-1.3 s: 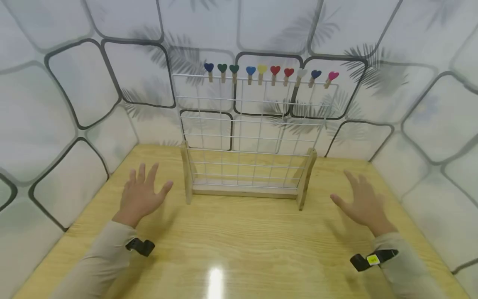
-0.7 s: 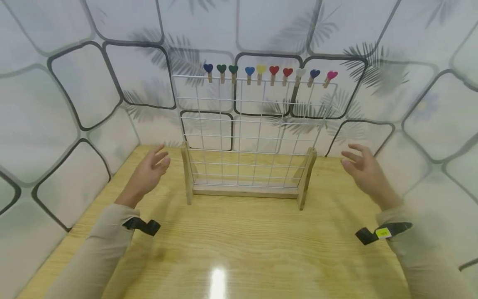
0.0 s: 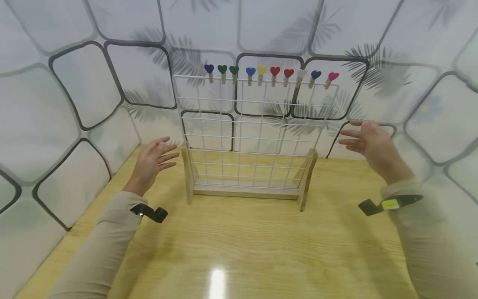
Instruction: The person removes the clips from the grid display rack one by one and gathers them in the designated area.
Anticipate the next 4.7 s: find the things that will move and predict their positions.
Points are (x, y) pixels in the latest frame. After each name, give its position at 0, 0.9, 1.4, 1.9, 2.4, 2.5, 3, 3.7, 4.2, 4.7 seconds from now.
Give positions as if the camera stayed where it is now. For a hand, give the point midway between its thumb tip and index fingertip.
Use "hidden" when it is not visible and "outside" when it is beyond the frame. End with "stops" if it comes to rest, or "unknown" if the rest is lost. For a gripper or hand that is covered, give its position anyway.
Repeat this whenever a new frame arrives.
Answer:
left hand: (167, 139) (174, 133) (177, 132) (177, 133) (180, 135) stops
right hand: (354, 123) (358, 90) (354, 78) (336, 71) (329, 73) (327, 74) (326, 72) (327, 73) (331, 68) (337, 69)

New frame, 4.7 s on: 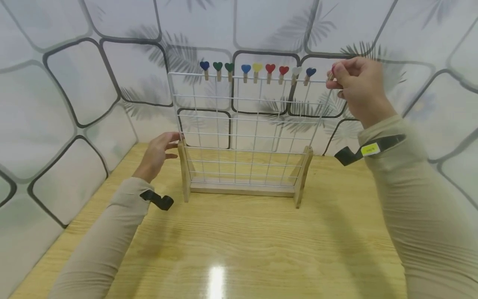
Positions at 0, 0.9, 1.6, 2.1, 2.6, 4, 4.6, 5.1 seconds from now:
pink heart clip: (332, 74) (342, 112) (345, 149) (333, 176) (327, 196) (323, 202) stops
right hand: (332, 67) (342, 106) (344, 146) (332, 173) (326, 189) (322, 195) (330, 170) (338, 145)

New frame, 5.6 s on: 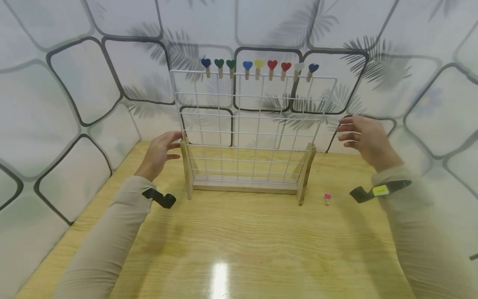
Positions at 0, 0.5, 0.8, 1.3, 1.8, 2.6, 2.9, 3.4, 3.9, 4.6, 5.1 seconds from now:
dark blue heart clip: (312, 71) (312, 71) (312, 71) (312, 71) (312, 71) (309, 72) (310, 71) (315, 70) (326, 96) (334, 142) (339, 170)
right hand: (345, 119) (342, 97) (338, 85) (326, 71) (312, 63) (308, 65) (310, 65) (316, 60) (324, 91) (333, 138) (338, 165)

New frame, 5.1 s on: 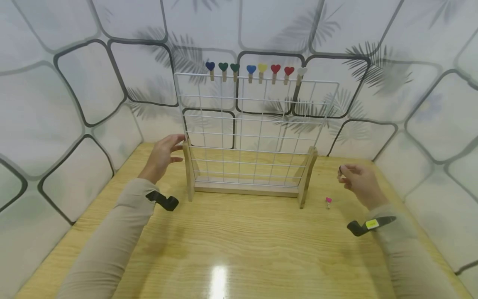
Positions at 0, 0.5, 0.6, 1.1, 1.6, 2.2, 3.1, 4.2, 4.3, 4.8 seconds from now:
dark blue heart clip: (340, 173) (338, 190) (339, 193) (338, 202) stops
right hand: (340, 168) (337, 184) (338, 186) (336, 198) (335, 201) (336, 201) (338, 179) (352, 110) (353, 105) (345, 80)

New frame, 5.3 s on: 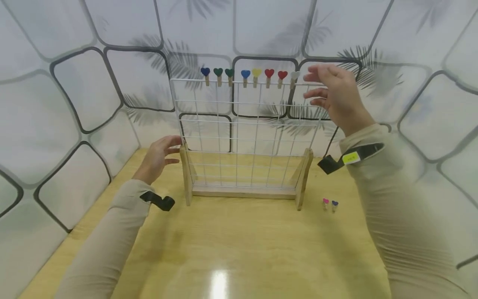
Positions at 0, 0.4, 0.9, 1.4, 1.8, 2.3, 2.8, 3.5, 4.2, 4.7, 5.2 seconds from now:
white heart clip: (294, 78) (294, 78) (293, 79) (292, 78) (295, 75) (307, 88) (320, 119) (339, 154) (350, 180) (349, 196) (342, 206)
right hand: (312, 69) (293, 71) (290, 74) (292, 73) (296, 67) (306, 79) (318, 114) (337, 149) (349, 175) (347, 190) (341, 201)

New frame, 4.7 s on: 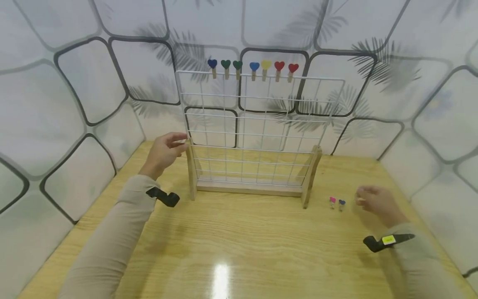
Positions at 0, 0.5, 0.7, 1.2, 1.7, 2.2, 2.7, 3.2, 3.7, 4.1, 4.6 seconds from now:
white heart clip: (358, 196) (350, 206) stops
left hand: (188, 140) (188, 140) (188, 140) (188, 140) (187, 138) (184, 135) (184, 136) (182, 123) stops
right hand: (356, 190) (349, 200) (348, 200) (347, 202) (350, 201) (360, 179) (365, 139) (362, 102) (336, 74) (308, 64) (288, 65)

